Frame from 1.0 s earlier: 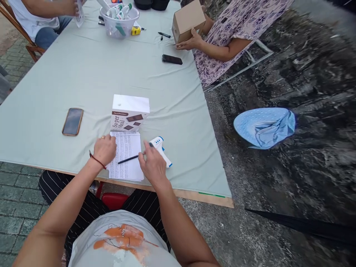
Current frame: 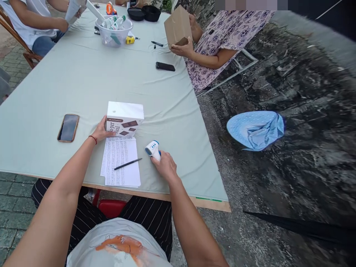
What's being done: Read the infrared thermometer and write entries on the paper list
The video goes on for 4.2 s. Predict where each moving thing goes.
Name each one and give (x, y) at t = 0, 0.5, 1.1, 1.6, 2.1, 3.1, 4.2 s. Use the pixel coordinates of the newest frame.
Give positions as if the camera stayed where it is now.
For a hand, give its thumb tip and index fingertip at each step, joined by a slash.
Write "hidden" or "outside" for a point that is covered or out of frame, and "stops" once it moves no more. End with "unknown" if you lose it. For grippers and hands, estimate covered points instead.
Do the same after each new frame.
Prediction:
white and blue infrared thermometer: (155, 152) (133, 144) (126, 144) (126, 144) (126, 145) (142, 153) (161, 153)
left hand: (117, 133)/(112, 116) (113, 128)/(111, 124) (110, 129)/(110, 125) (111, 129)/(110, 125) (110, 129)/(109, 125) (111, 130)/(109, 124) (114, 133)/(109, 125)
right hand: (153, 157)/(157, 153) (129, 145)/(128, 148) (121, 146)/(122, 148) (122, 145)/(121, 147) (121, 146)/(121, 147) (136, 156)/(135, 157) (155, 159)/(159, 150)

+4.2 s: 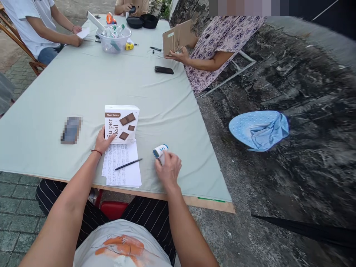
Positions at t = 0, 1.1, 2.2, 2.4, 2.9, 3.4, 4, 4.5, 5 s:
black pen: (128, 164) (150, 153) (145, 170) (144, 169) (143, 170) (143, 169) (142, 170) (143, 169) (146, 170)
left hand: (115, 135)/(110, 127) (111, 137)/(104, 127) (123, 164)/(119, 155) stops
right hand: (156, 160)/(160, 152) (141, 160)/(142, 160) (131, 166)/(130, 168) stops

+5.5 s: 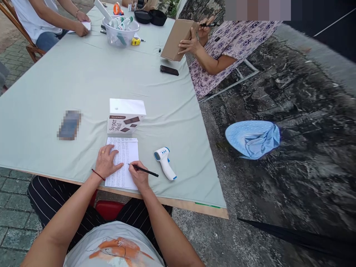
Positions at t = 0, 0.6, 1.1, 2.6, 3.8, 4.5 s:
black pen: (144, 170) (144, 170) (145, 170) (126, 151) stops
white and blue infrared thermometer: (164, 162) (164, 162) (164, 162) (162, 155) (132, 125) (133, 126)
left hand: (122, 163)/(118, 153) (122, 163)/(118, 153) (121, 163)/(118, 153) (115, 128)/(110, 122) stops
right hand: (131, 165)/(131, 166) (132, 165)/(131, 166) (133, 165)/(133, 166) (157, 160)/(163, 156) (127, 126)/(129, 133) (128, 128)/(127, 129)

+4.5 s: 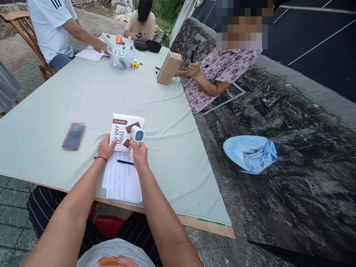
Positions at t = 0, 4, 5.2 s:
black pen: (127, 162) (152, 181) (146, 182)
white and blue infrared thermometer: (136, 139) (163, 174) (163, 174)
left hand: (116, 139)/(114, 136) (117, 155)/(109, 140) (120, 160)/(108, 140)
right hand: (131, 140)/(130, 141) (140, 176)/(140, 174) (134, 178)/(134, 179)

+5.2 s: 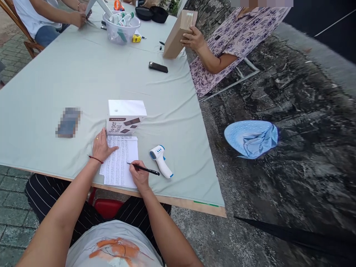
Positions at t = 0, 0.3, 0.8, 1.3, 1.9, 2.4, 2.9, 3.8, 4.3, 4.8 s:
black pen: (144, 168) (142, 168) (143, 168) (143, 168) (144, 168) (144, 168) (144, 168) (140, 171) (124, 149) (125, 149)
white Super Meal box: (126, 119) (126, 119) (126, 119) (126, 119) (126, 119) (126, 119) (126, 119) (124, 117) (124, 117) (118, 116)
left hand: (117, 148)/(104, 126) (117, 148)/(105, 126) (117, 148)/(105, 126) (117, 147)/(105, 126) (117, 147)/(105, 126) (117, 147)/(105, 126) (117, 147)/(104, 126) (113, 135)/(106, 118) (114, 132)/(106, 123) (106, 126)/(101, 120)
right hand: (132, 165)/(131, 166) (131, 165)/(131, 166) (132, 165)/(131, 166) (132, 165)/(132, 166) (133, 165)/(132, 166) (133, 165)/(132, 166) (133, 165)/(133, 166) (137, 162)/(134, 156) (135, 151)/(131, 150) (147, 155)/(152, 147)

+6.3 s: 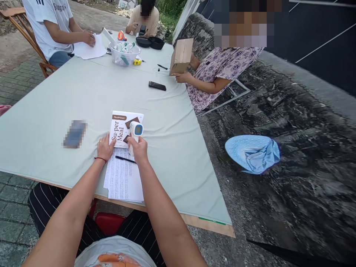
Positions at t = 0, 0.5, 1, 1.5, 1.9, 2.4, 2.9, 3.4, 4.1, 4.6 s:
black pen: (127, 160) (127, 160) (127, 160) (127, 160) (127, 160) (127, 160) (127, 160) (128, 159) (157, 181) (151, 185)
white and blue infrared thermometer: (135, 133) (135, 134) (135, 133) (146, 145) (166, 165) (159, 165) (158, 165) (163, 170) stops
left hand: (115, 139)/(110, 133) (115, 139)/(110, 133) (115, 139)/(110, 133) (115, 140)/(107, 130) (116, 141)/(109, 130) (114, 141)/(110, 133) (114, 144)/(109, 133) (112, 151)/(113, 144) (121, 159)/(116, 147) (121, 161)/(117, 148)
right hand: (128, 137)/(128, 136) (127, 137)/(128, 137) (127, 136)/(128, 136) (139, 148)/(138, 151) (156, 169)/(156, 171) (156, 170)/(159, 167) (156, 171)/(162, 163) (137, 163)/(134, 161) (141, 175)/(141, 175) (137, 179)/(137, 181)

